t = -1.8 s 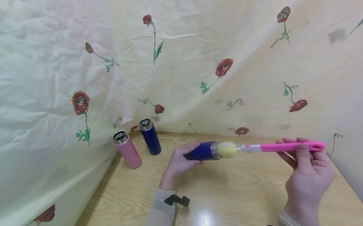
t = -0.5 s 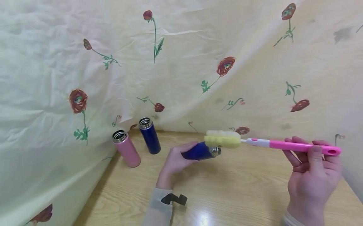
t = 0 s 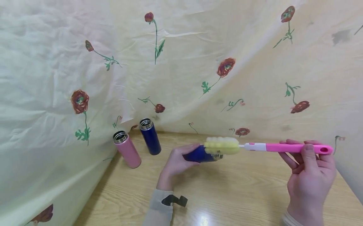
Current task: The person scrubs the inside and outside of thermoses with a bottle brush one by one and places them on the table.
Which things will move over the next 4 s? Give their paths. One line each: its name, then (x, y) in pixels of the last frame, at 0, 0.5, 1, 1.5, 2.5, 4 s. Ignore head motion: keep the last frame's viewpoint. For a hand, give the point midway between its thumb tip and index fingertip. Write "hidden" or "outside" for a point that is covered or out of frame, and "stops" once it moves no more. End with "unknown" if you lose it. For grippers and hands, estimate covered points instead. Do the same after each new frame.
blue thermos: (199, 154) (199, 154) (200, 154) (199, 151) (196, 146) (203, 151)
pink bottle brush with yellow sponge head: (262, 147) (261, 147) (263, 143) (260, 144) (261, 149) (270, 139)
left hand: (206, 154) (206, 155) (206, 155) (204, 153) (200, 147) (210, 152)
right hand: (312, 145) (311, 143) (310, 143) (305, 144) (306, 145) (323, 144)

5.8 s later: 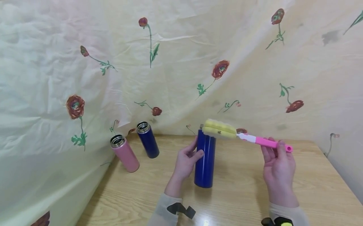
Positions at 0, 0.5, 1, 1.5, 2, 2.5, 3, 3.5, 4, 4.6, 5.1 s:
blue thermos: (206, 158) (201, 158) (199, 151) (199, 151) (201, 151) (202, 158) (206, 154) (208, 156) (203, 147) (202, 152) (206, 157)
pink bottle brush with yellow sponge head: (252, 139) (244, 146) (238, 158) (238, 162) (240, 157) (249, 146) (253, 144) (255, 142) (245, 151) (242, 161) (251, 145)
left hand: (207, 143) (201, 139) (198, 138) (198, 138) (200, 139) (203, 143) (209, 146) (209, 145) (204, 141) (202, 140) (207, 143)
right hand: (286, 140) (274, 141) (264, 145) (263, 146) (267, 144) (280, 141) (285, 142) (289, 142) (275, 142) (268, 145) (283, 142)

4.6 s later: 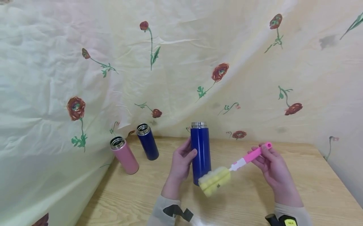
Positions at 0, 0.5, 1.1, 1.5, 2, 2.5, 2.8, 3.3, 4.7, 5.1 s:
blue thermos: (201, 154) (206, 159) (208, 156) (212, 158) (205, 158) (201, 154) (201, 153) (206, 159) (205, 159) (202, 155)
pink bottle brush with yellow sponge head: (241, 163) (251, 147) (254, 145) (256, 144) (250, 148) (243, 162) (242, 164) (255, 146) (252, 152) (245, 161)
left hand: (201, 142) (207, 145) (211, 147) (211, 147) (205, 143) (200, 141) (200, 140) (206, 144) (207, 144) (202, 141)
right hand: (268, 147) (283, 144) unknown

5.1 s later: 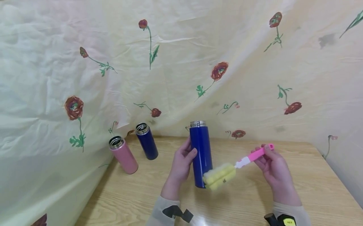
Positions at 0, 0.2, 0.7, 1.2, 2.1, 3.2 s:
blue thermos: (201, 154) (201, 154) (209, 165) (207, 158) (207, 158) (204, 158)
pink bottle brush with yellow sponge head: (245, 161) (244, 164) (255, 148) (253, 148) (253, 148) (250, 153)
left hand: (202, 140) (201, 140) (212, 148) (214, 149) (207, 145) (205, 144)
right hand: (269, 146) (268, 147) (284, 146) (284, 147) (283, 147) (281, 146)

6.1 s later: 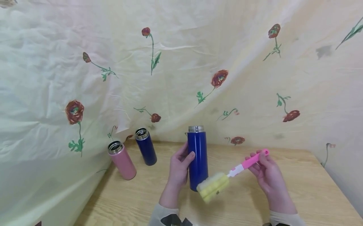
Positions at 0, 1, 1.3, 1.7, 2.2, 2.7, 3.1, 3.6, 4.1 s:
blue thermos: (199, 158) (201, 160) (200, 160) (204, 161) (206, 163) (206, 166) (197, 155) (194, 152) (193, 153)
pink bottle brush with yellow sponge head: (239, 169) (249, 155) (251, 154) (253, 153) (252, 153) (249, 154) (242, 172) (233, 179) (234, 180)
left hand: (199, 145) (206, 150) (206, 151) (208, 152) (212, 154) (209, 152) (200, 142) (195, 140) (194, 141)
right hand: (264, 153) (280, 153) (284, 154) (286, 154) (285, 153) (279, 154) (270, 166) (263, 170) (264, 169)

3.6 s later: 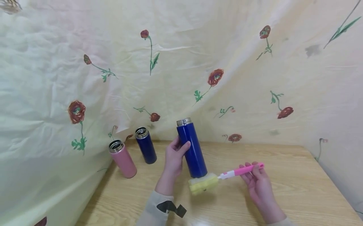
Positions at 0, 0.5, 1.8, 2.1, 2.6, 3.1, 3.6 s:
blue thermos: (193, 149) (192, 149) (154, 161) (152, 160) stops
pink bottle brush with yellow sponge head: (230, 174) (231, 175) (255, 174) (257, 173) (264, 169) (264, 163) (248, 172)
left hand: (193, 137) (192, 138) (156, 157) (153, 157) (152, 154) (184, 157) (207, 160)
right hand: (259, 164) (260, 163) (289, 168) (292, 168) (303, 169) (294, 172) (266, 186)

